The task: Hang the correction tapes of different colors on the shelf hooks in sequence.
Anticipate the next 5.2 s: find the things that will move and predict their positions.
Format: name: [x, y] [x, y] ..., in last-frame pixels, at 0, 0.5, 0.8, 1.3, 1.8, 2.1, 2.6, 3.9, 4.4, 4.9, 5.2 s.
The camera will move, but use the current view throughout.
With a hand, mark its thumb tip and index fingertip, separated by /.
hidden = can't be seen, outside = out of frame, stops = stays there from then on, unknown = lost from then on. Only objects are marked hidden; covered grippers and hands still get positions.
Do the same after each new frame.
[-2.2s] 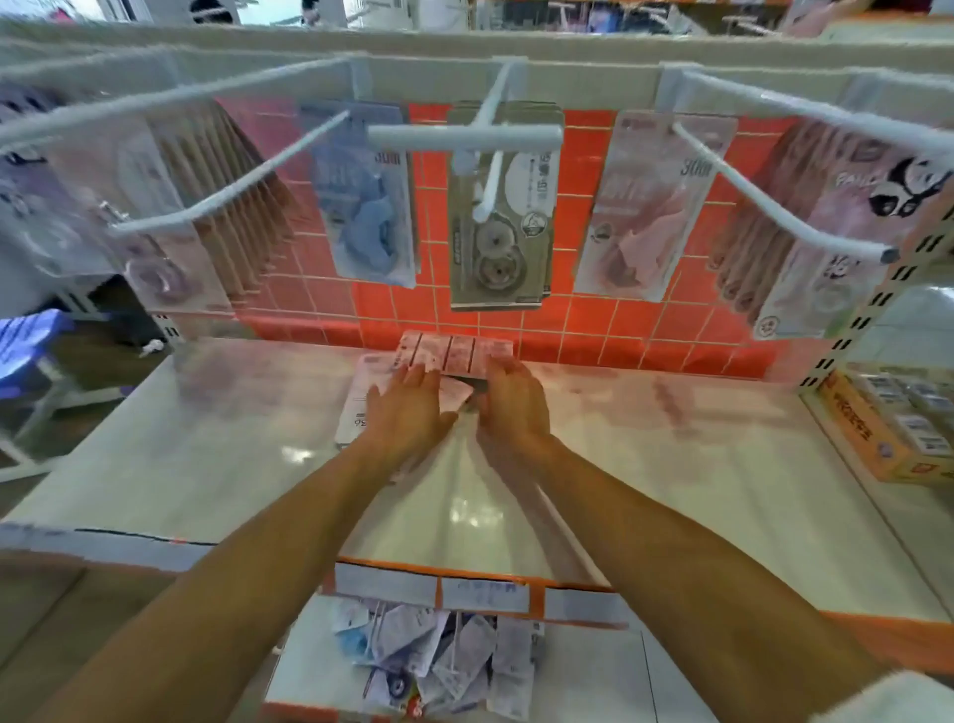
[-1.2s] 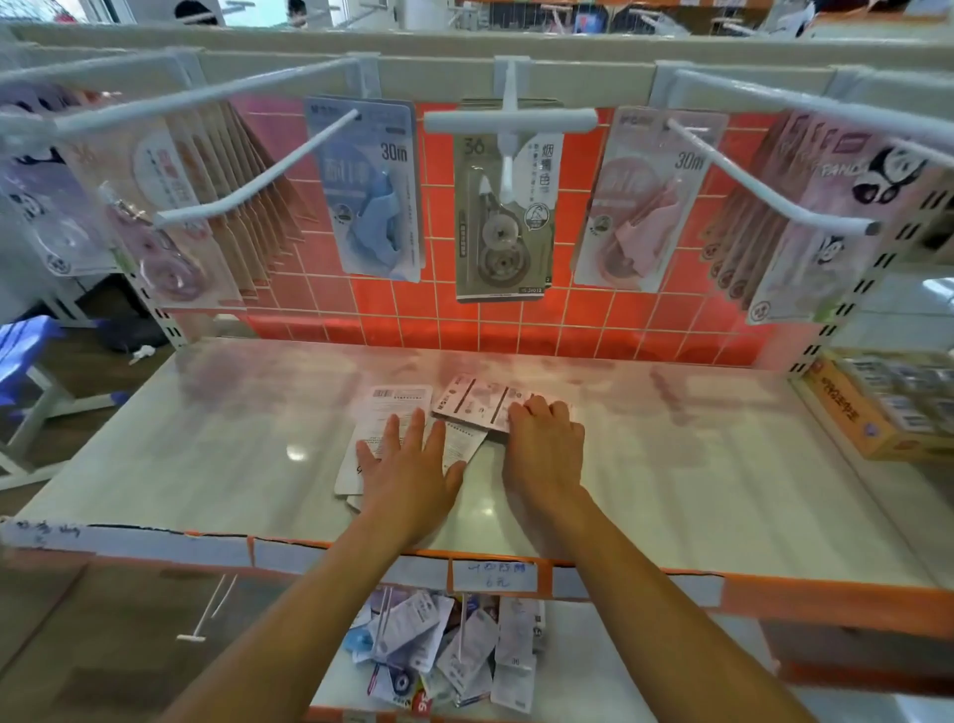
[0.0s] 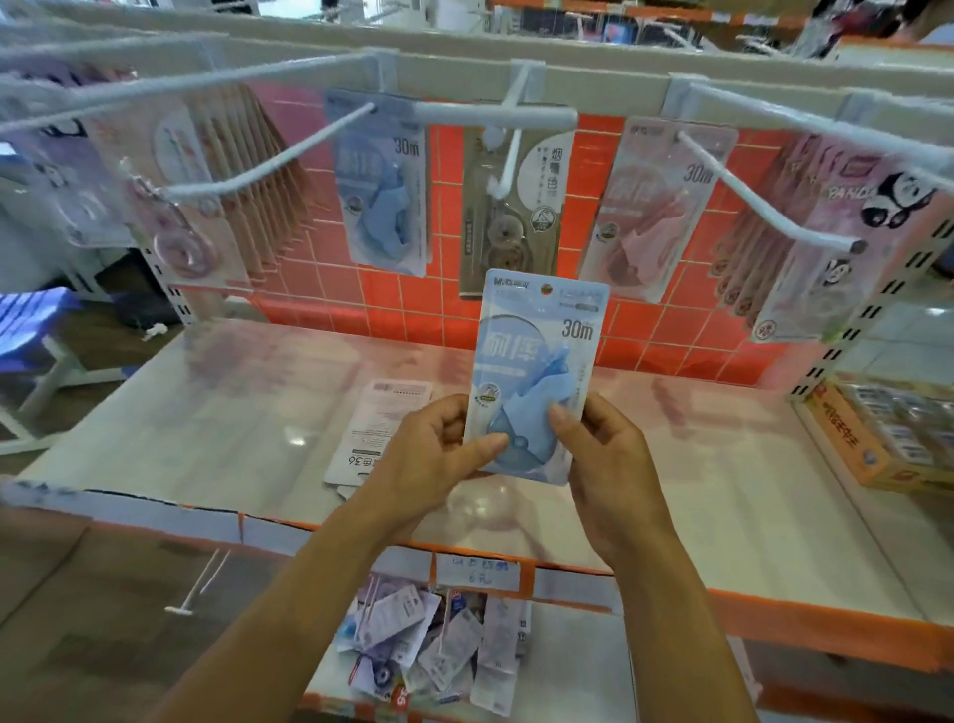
blue 30m correction tape pack: [532, 376] [309, 317] [228, 312] [131, 287] [144, 278] [285, 236] [366, 193] stops
olive-gray correction tape pack: [376, 432] [376, 432] [376, 432] [376, 432] [376, 432] [376, 432] [376, 432] [296, 354] [287, 329] [286, 298] [291, 267]
left hand: [505, 437]/[507, 407] [331, 403]/[341, 352] [288, 405]/[299, 346] [193, 387]/[239, 329] [226, 391]/[237, 330] [316, 308]/[313, 279] [372, 258]/[364, 271] [322, 376]/[335, 369] [376, 367]/[393, 353] [419, 355]/[459, 331] [427, 346]/[466, 323]
right hand: [547, 405]/[535, 384] [348, 377]/[364, 336] [290, 388]/[323, 337] [249, 359]/[273, 321] [234, 353]/[265, 312] [334, 286]/[339, 267] [390, 246]/[400, 251] [406, 361]/[383, 352] [482, 365]/[453, 348] [559, 365]/[536, 338] [577, 342]/[541, 331]

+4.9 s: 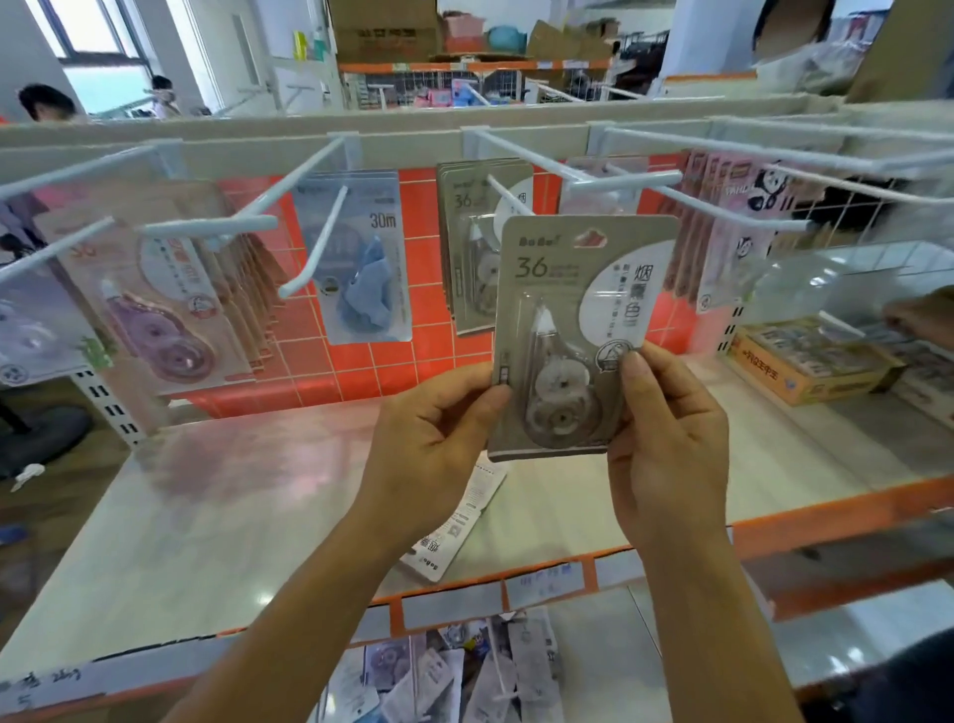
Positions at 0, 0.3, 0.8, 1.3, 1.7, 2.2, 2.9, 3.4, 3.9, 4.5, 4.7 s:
olive-gray correction tape pack: [574, 337] [611, 303] [560, 268] [520, 242] [520, 233] [520, 233] [520, 233] [520, 233] hidden hidden hidden
olive-gray correction tape pack: [458, 517] [458, 517] [458, 517] [458, 517] [454, 507] [485, 422] [549, 334] [554, 315] [496, 253] [496, 271] [496, 271]
left hand: [503, 385]/[526, 357] [504, 376]/[526, 349] [471, 323]/[464, 358] [453, 309]/[451, 345] [445, 499]/[428, 472] [441, 460]/[455, 446] [484, 391]/[504, 349] [506, 382]/[519, 344] [462, 296]/[466, 308] [476, 467]/[461, 437] [476, 506]/[468, 461]
right hand: [624, 361]/[602, 344] [616, 342]/[605, 338] [554, 294]/[541, 297] [525, 288]/[516, 298] [502, 495]/[479, 465] [513, 451]/[495, 449] [565, 391]/[551, 363] [574, 371]/[562, 352] [520, 289]/[511, 300] [487, 473]/[491, 453] [495, 513]/[495, 488]

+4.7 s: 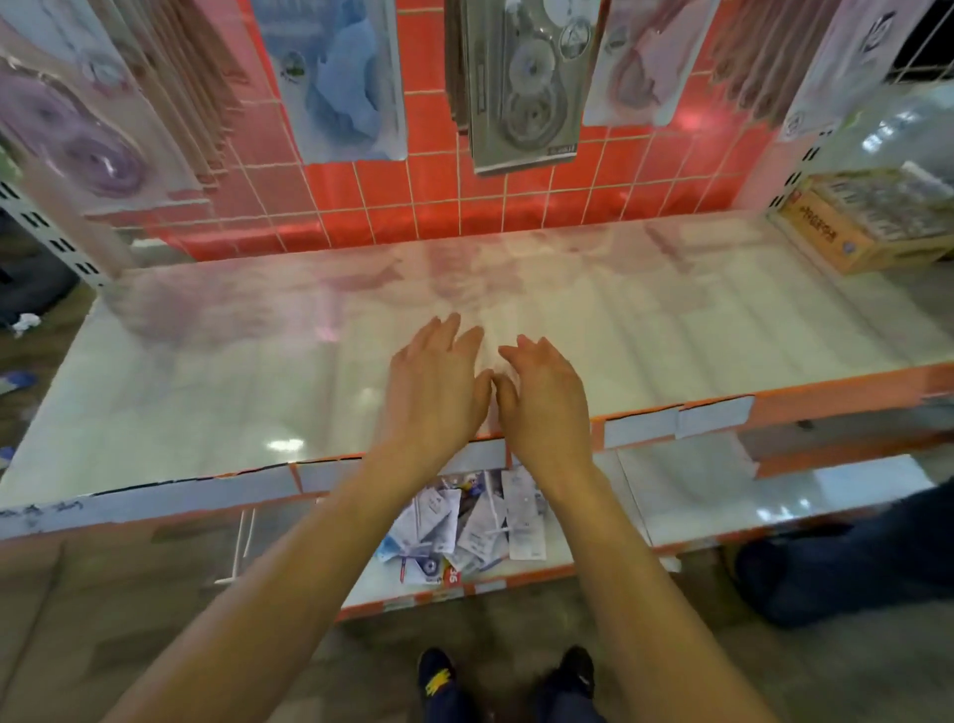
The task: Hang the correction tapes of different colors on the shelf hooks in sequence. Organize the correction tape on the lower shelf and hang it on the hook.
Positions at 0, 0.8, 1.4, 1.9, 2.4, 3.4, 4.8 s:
white JINUO correction tape pack: [522, 499] [522, 499] [522, 499] [522, 499] [522, 499] [493, 509] [494, 540]
left hand: [482, 366]/[474, 318] [553, 561]/[556, 516] [512, 556]/[507, 529] [491, 548]/[489, 523] [486, 553]/[482, 521] [487, 524]/[490, 515] [493, 548]/[477, 520]
right hand: [502, 373]/[503, 348] [568, 554]/[552, 515] [514, 558]/[511, 539] [509, 545]/[509, 528] [512, 528]/[506, 500] [511, 505]/[508, 493] [508, 535]/[500, 532]

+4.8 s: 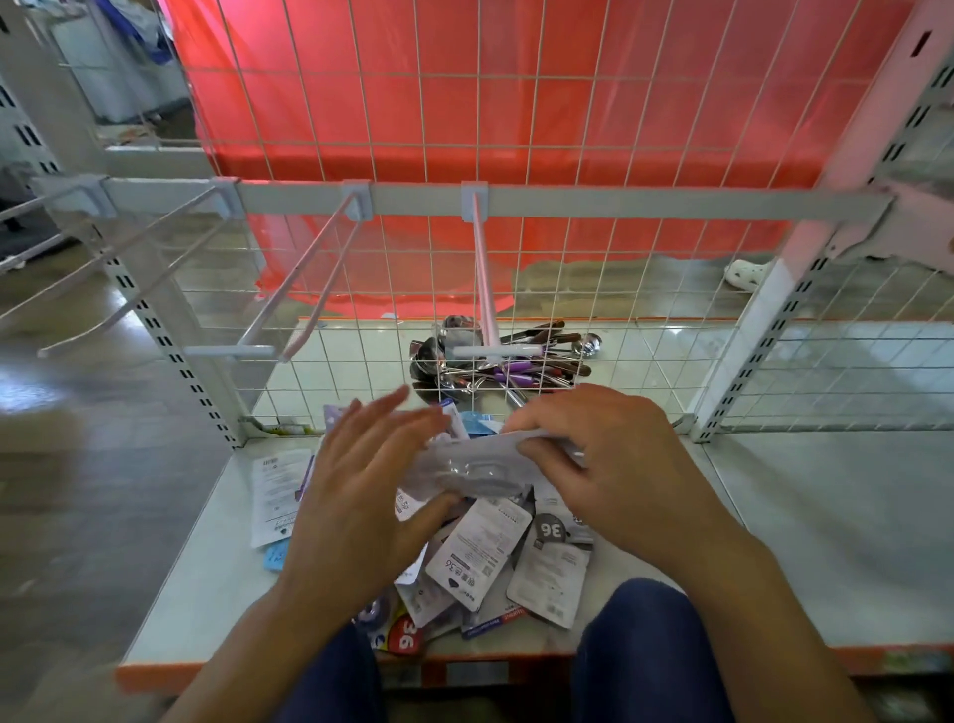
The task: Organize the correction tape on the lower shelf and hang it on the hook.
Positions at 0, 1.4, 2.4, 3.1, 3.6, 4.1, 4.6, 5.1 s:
white JINUO correction tape pack: [480, 465] [485, 312] [475, 274] stops
purple correction tape pack: [479, 552] [479, 552] [490, 537] [461, 505] [480, 477] [470, 449] [363, 440] [324, 428]
left hand: [475, 486]/[443, 408] [464, 343]/[459, 355] [454, 561]/[464, 501] [454, 519]/[456, 499] [463, 489]/[462, 465] [464, 469]/[472, 438] [306, 411]/[351, 417] [265, 393]/[316, 403]
right hand: [516, 440]/[496, 433] [499, 277]/[517, 300] [466, 591]/[474, 514] [467, 496]/[462, 500] [497, 439]/[488, 456] [488, 414]/[485, 438] [370, 407]/[380, 447] [325, 384]/[343, 415]

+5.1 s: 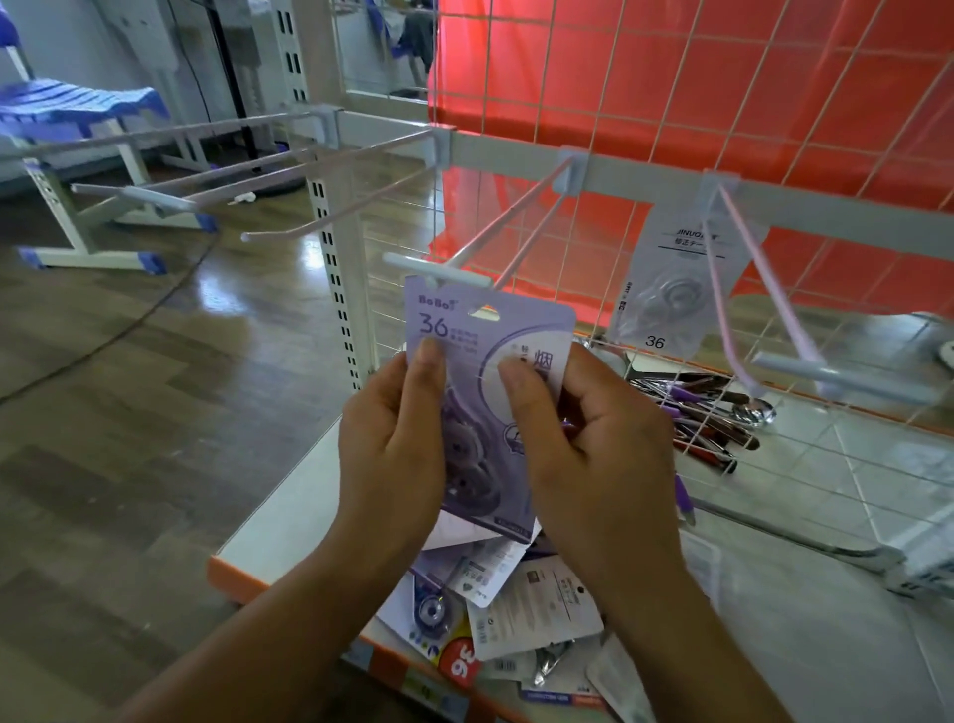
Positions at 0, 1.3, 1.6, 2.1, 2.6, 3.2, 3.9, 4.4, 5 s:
purple correction tape pack: [484, 408] [557, 257] [557, 257] [557, 257] [557, 257] [557, 257] [557, 257] [557, 257] hidden
purple correction tape pack: [493, 565] [493, 565] [493, 565] [497, 550] [537, 506] [539, 425] [498, 398] [538, 304] [554, 262]
left hand: [440, 343]/[479, 376] [494, 477]/[497, 418] [453, 564]/[464, 511] [460, 601]/[486, 540] [506, 494]/[510, 486] [536, 398]/[537, 378] [462, 325]/[465, 364] [519, 250]/[511, 286] [539, 277]/[517, 294]
right hand: [510, 354]/[510, 400] [538, 381]/[549, 371] [503, 562]/[483, 533] [490, 585]/[479, 568] [567, 466]/[557, 476] [572, 386]/[554, 392] [527, 355]/[505, 346] [566, 293]/[559, 303] [575, 309]/[580, 320]

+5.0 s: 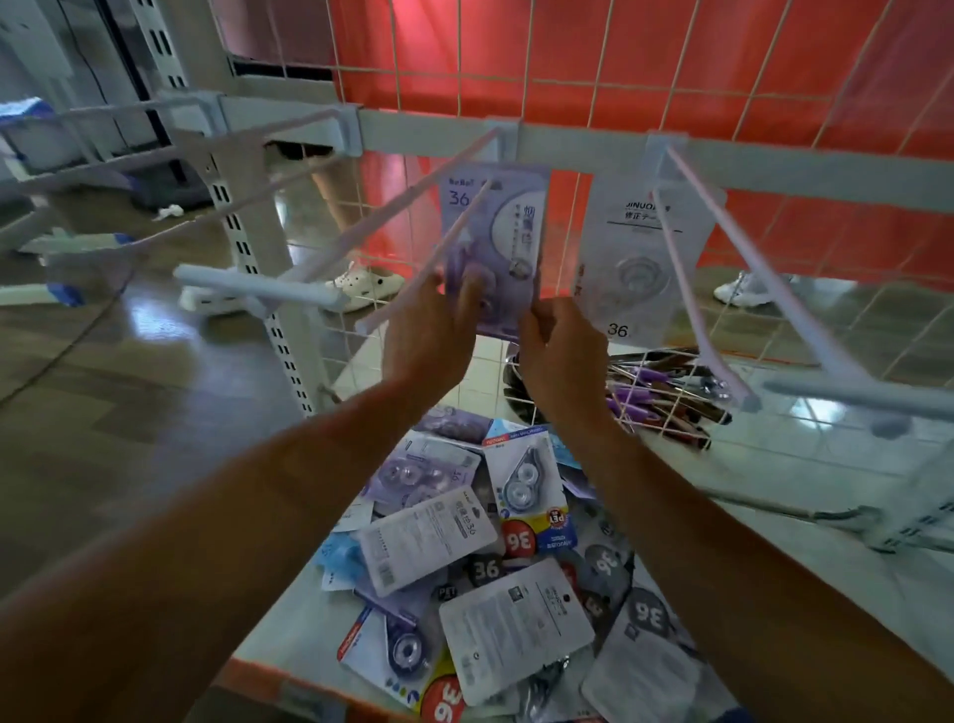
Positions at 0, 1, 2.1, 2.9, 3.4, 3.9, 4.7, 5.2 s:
white JINUO correction tape pack: [516, 629] [528, 615] [516, 470] [638, 550] [723, 505] [735, 520] [654, 318] [635, 272]
left hand: [479, 269]/[459, 291] [495, 683]/[504, 594] [493, 459]/[500, 431] [579, 467]/[578, 421] [628, 492]/[666, 434] [625, 497]/[686, 462] unknown
right hand: [524, 301]/[532, 312] [541, 634]/[534, 585] [557, 411]/[542, 433] [625, 472]/[627, 491] [756, 475]/[756, 451] [792, 511]/[781, 470] unknown

